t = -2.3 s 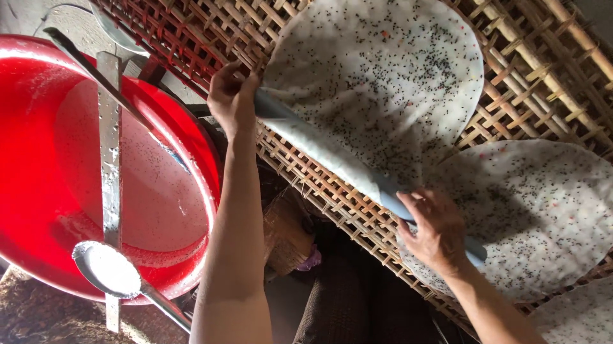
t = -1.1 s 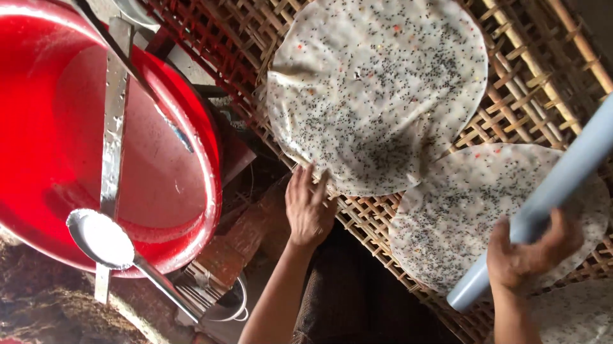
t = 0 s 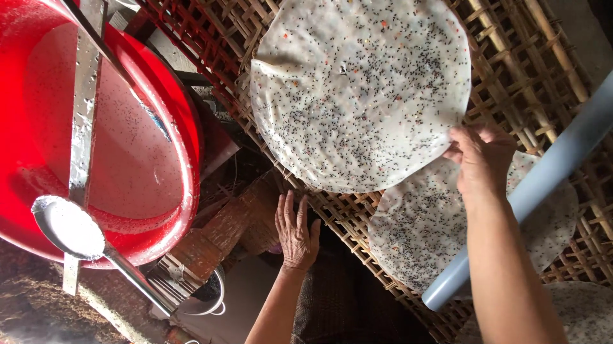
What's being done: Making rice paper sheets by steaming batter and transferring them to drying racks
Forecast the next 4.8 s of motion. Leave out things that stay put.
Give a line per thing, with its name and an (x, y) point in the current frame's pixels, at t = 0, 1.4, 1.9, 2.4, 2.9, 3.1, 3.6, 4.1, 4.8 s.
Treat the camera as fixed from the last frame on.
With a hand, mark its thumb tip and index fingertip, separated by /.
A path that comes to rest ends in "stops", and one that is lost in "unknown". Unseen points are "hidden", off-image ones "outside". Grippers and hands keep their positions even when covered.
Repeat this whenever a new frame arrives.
round sesame rice paper sheet: (361, 88) (366, 80) (365, 80) (351, 76) (370, 79) (367, 80) (372, 85) (383, 93) (393, 116)
left hand: (317, 218)/(305, 196) (291, 211)/(279, 192) (289, 209)/(278, 191) (268, 179)/(255, 161) (277, 24)/(278, 33) (264, 22)/(272, 29) (260, 20)/outside (275, 27)/(268, 9) (266, 58)/(235, 9)
right hand: (450, 124)/(453, 130) (353, 66)/(359, 67) (371, 57)/(374, 57) (342, 69)/(349, 51) (375, 97)/(382, 77) (396, 103)/(402, 88) (389, 101)/(395, 89) (291, 14)/(307, 16) outside

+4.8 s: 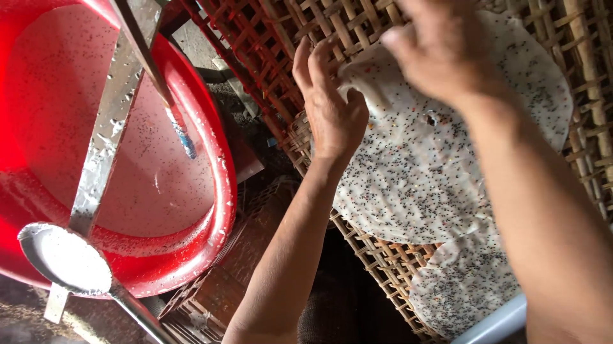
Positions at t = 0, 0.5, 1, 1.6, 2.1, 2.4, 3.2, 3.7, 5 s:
small scrap of rice paper: hidden hidden (230, 292) (244, 282) (251, 276) (252, 278) (249, 285) (244, 293) (480, 201)
left hand: (343, 94)/(328, 39) (380, 177)/(380, 153) (345, 315)/(350, 302) (292, 326)/(289, 313) (278, 324)/(268, 314) (270, 323)/(258, 313) (255, 320)/(255, 321) (246, 305)/(245, 311) (348, 318)/(348, 314)

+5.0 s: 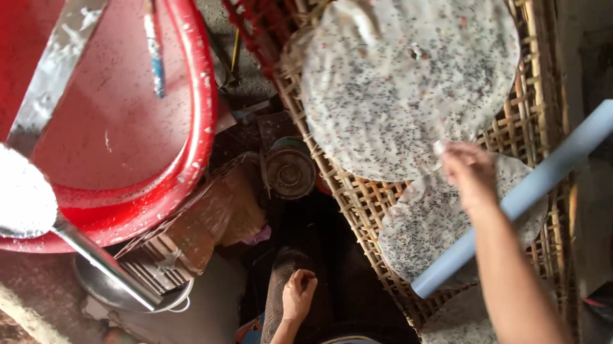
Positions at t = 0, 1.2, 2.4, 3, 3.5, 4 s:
small scrap of rice paper: (441, 148) (415, 51) (419, 47) (419, 47) hidden hidden
left hand: (314, 279)/(313, 276) (314, 278)/(313, 275) (311, 277)/(310, 274) (316, 253)/(316, 248) (405, 26)/outside (394, 16)/outside
right hand: (438, 155)/(437, 154) (429, 47)/(426, 60) outside/(452, 22) outside (553, 48)/outside (520, 110)/(553, 81)

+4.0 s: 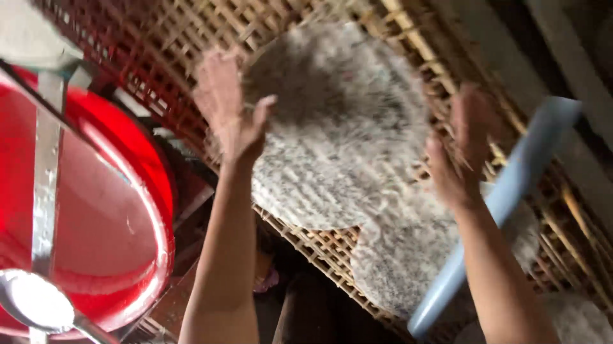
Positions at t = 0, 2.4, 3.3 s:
blue-grey plastic rolling tube: (498, 208) (275, 253) (363, 304)
woven bamboo drying rack: (441, 253) (441, 253) (465, 240)
left hand: (268, 103)/(227, 53) (277, 253)/(291, 240) (367, 295)/(356, 293)
right hand: (434, 141)/(462, 103) outside outside

